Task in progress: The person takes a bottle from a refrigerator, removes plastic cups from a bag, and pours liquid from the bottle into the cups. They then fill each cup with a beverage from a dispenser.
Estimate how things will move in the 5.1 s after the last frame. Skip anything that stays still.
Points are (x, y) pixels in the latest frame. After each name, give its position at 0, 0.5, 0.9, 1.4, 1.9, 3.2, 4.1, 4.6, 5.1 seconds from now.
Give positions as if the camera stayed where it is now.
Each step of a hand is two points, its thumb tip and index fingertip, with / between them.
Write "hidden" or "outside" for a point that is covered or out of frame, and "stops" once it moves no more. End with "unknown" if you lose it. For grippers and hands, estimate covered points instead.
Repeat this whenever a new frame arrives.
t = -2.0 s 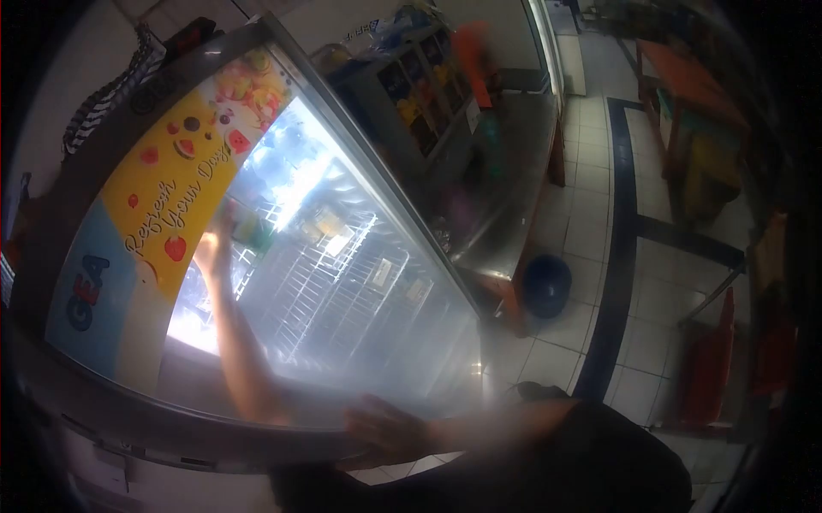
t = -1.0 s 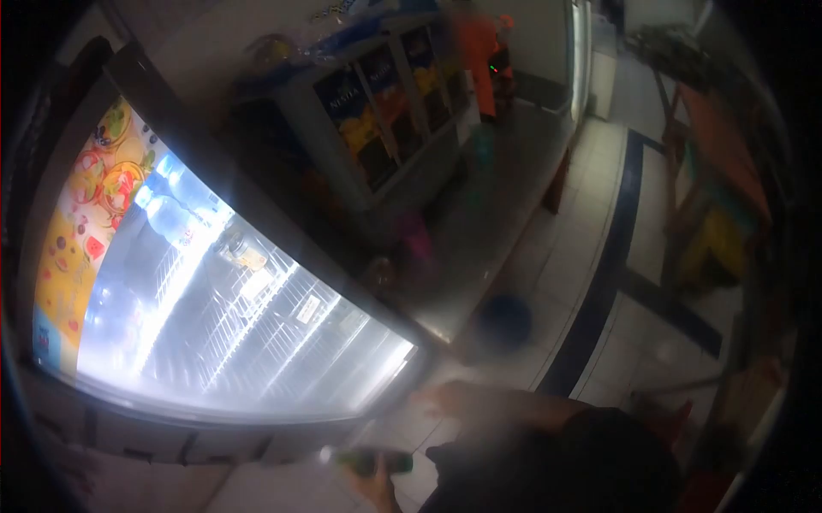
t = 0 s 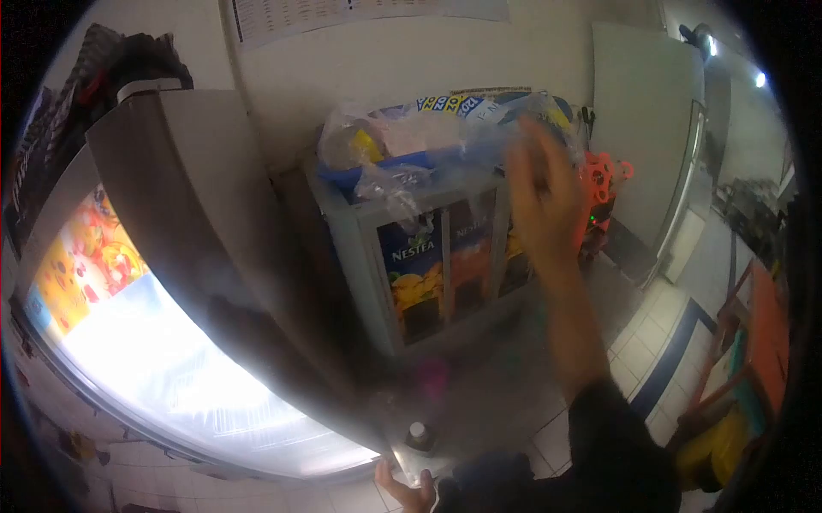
printed plastic bag of cups: (475, 108) (475, 108) (465, 108) (587, 154) (571, 354) (555, 374) (572, 393) (561, 416) (570, 410)
clear plastic cup: hidden (517, 399) (517, 414) (522, 381) hidden (486, 448) (507, 447) hidden hidden
left hand: (437, 464)/(385, 456) (545, 406)/(483, 393) (555, 410)/(475, 407) (538, 365)/(492, 324) (555, 401)/(552, 394) (511, 451)/(503, 445) (523, 455)/(523, 452) (508, 437)/(512, 435) (521, 457)/(513, 448)
right hand: (508, 157)/(508, 128) (546, 146)/(538, 132) (487, 115)/(494, 110) (659, 160)/(646, 147) (588, 322)/(575, 323) (580, 336)/(572, 333) (581, 376)/(572, 373) (574, 405)/(564, 405) (585, 414)/(578, 418)

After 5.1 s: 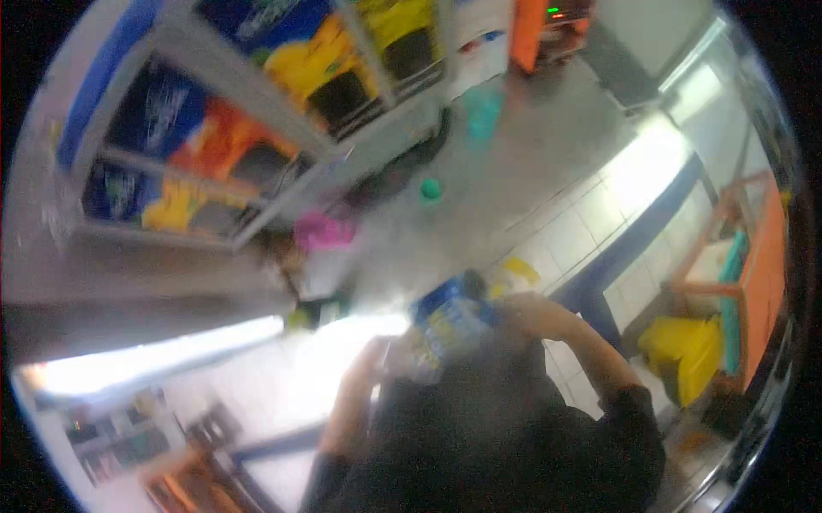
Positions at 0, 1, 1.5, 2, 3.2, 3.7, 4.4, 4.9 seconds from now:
clear plastic cup: hidden hidden (348, 318) hidden hidden (414, 381) (382, 325) (359, 282)
clear plastic cup: hidden hidden hidden hidden (447, 231) (442, 252) (437, 269) (415, 278)
left hand: (408, 358)/(402, 341) (377, 348)/(402, 342) (349, 331)/(366, 329) (427, 337)/(440, 318) (137, 249)/(97, 249) (398, 405)/(427, 350) unknown
right hand: (499, 318)/(492, 315) (488, 348)/(495, 294) (498, 322)/(517, 273) (492, 350)/(493, 316) (498, 246)/(488, 233) (457, 261)/(450, 253) (451, 273)/(445, 262) (431, 276)/(424, 273)

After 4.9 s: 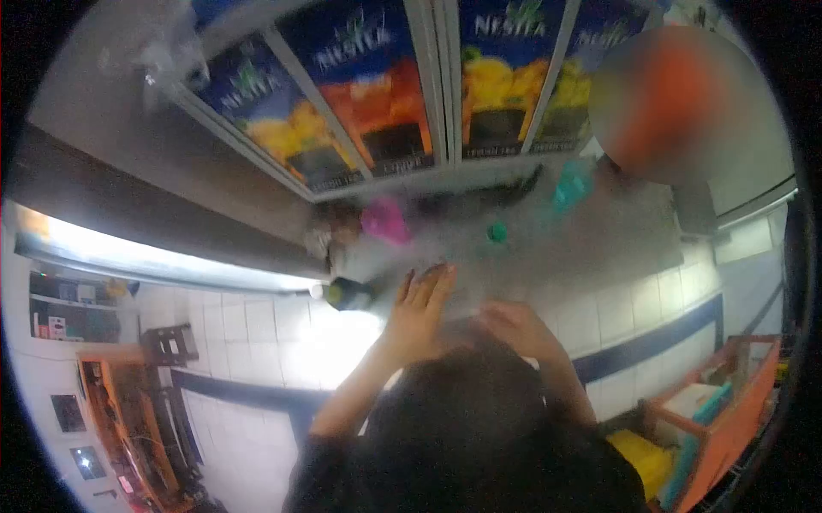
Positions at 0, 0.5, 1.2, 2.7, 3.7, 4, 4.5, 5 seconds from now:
clear plastic cup: (430, 292) (425, 302) (438, 336) (434, 362) (413, 320) (421, 339) (432, 364) (421, 290)
clear plastic cup: (465, 308) (487, 273) (452, 300) stops
clear plastic cup: hidden hidden hidden hidden hidden hidden (446, 358) (586, 260)
left hand: (464, 327)/(445, 261) (433, 321)/(409, 284) (440, 355)/(433, 306) (434, 395)/(436, 341) (428, 334)/(406, 303) (437, 357)/(418, 308) (435, 392)/(428, 346) (426, 310)/(405, 281)
right hand: (489, 314)/(481, 308) (485, 292)/(485, 278) (453, 312)/(456, 301) (465, 378)/(459, 372) (499, 284)/(505, 269) (445, 347)/(440, 335) (452, 377)/(457, 367) (576, 280)/(581, 271)

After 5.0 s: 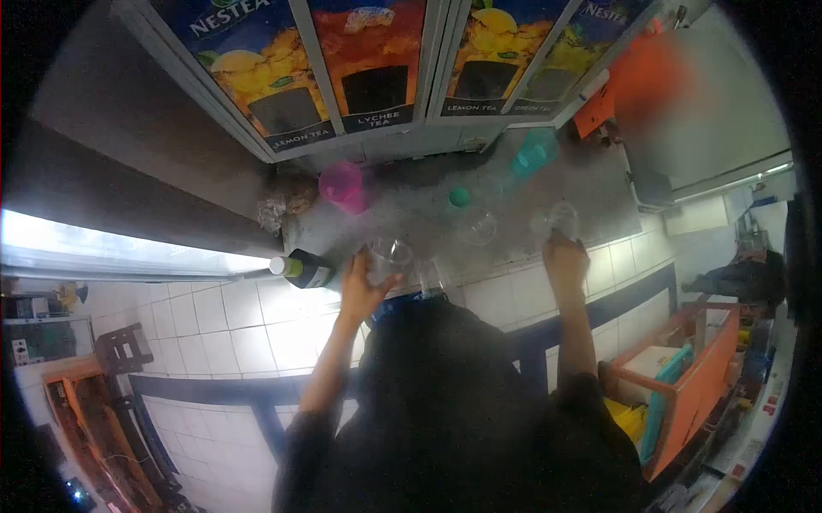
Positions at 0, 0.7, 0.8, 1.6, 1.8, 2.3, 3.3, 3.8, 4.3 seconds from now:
green syrup bottle: (307, 269) (307, 269) (307, 269) (307, 269) (299, 276) (304, 263) (316, 237) (308, 247) (315, 262)
white bottle cap: (277, 265) (277, 265) (277, 265) (277, 265) (273, 263) (273, 262) hidden hidden (423, 257)
clear plastic cup: (389, 258) (395, 238) stops
clear plastic cup: (434, 274) (437, 266) (438, 263) (436, 240) stops
clear plastic cup: (557, 222) (511, 230) stops
left hand: (396, 278)/(370, 249) (370, 301)/(349, 283) (353, 306)/(332, 292) (330, 294)/(278, 282) (323, 271)/(279, 254) (322, 266)/(299, 251) (322, 262)/(293, 244) (316, 267)/(285, 254) (325, 247)/(321, 246)
right hand: (549, 241)/(553, 233) (451, 291)/(442, 278) (447, 281)/(436, 268) (383, 231)/(391, 203) (267, 281)/(275, 253) (286, 274)/(285, 264) (283, 279)/(264, 279) (299, 237)/(291, 230) (426, 275)/(424, 255)

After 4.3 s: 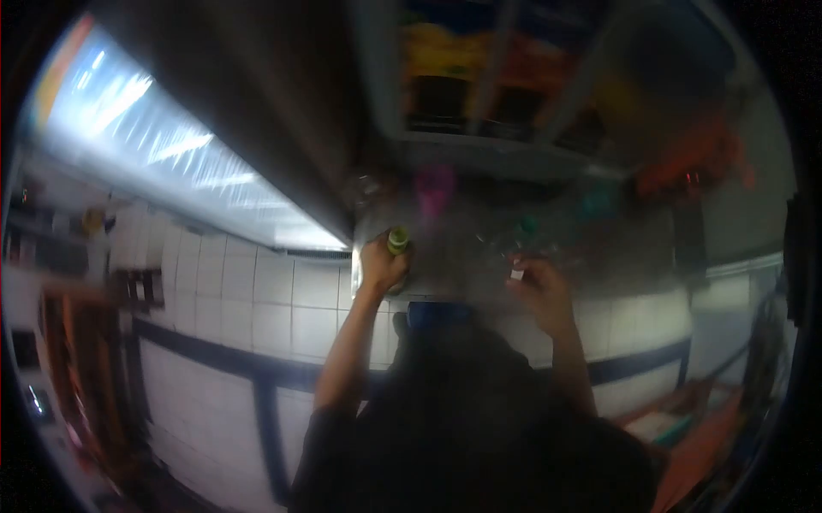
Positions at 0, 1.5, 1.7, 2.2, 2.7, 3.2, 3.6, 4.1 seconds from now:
green syrup bottle: (397, 256) (406, 294) (405, 294) (412, 296) (409, 295) (447, 300) (446, 304) (443, 308)
left hand: (416, 244)/(410, 242) (446, 276)/(430, 266) (446, 274)/(428, 267) (452, 278)/(437, 269) (447, 274)/(432, 267) (490, 282)/(474, 275) (492, 285)/(471, 276) (488, 288)/(466, 277)
right hand: (520, 289)/(524, 271) (525, 392)/(527, 387) (520, 393)/(524, 388) (523, 388)/(526, 385) (524, 386)/(525, 383) (527, 385)/(528, 381) (527, 388)/(524, 386) (536, 384)/(536, 381)

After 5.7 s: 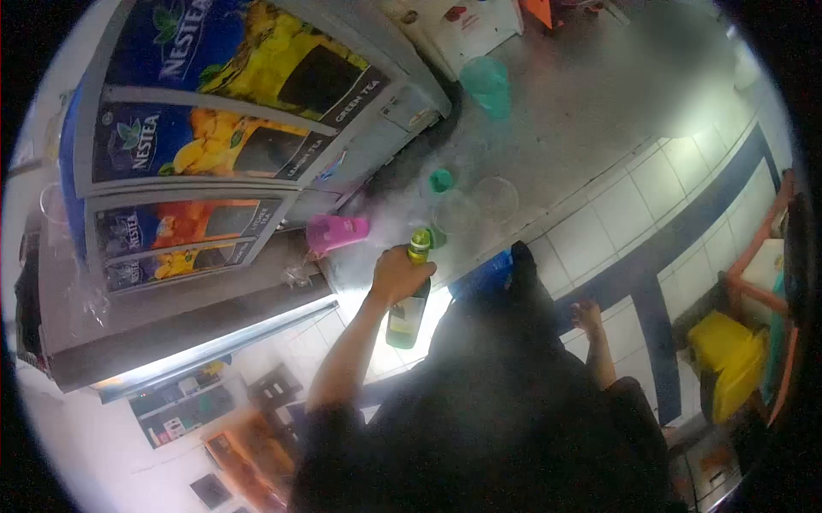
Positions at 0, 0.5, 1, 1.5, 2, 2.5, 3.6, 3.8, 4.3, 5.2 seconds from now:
green syrup bottle: (408, 299) (411, 292) (414, 291) (426, 286) (436, 282) (441, 276) (416, 282) (371, 318) (371, 338) (368, 329)
left hand: (430, 264)/(417, 260) (435, 256)/(420, 254) (440, 253)/(422, 254) (444, 252)/(428, 252) (466, 247)/(451, 243) (475, 241)/(456, 238) (428, 258)/(418, 257) (378, 294)/(372, 296) (374, 309)/(370, 303) (378, 295)/(370, 292)
right hand: (574, 301)/(574, 299) (577, 310)/(582, 307) (578, 303)/(581, 297) (584, 298)/(585, 295) (579, 301)/(583, 296) (577, 307)/(579, 305) (577, 303)/(582, 298) (575, 302)/(576, 298) (561, 307)/(565, 304) (554, 315)/(558, 312)

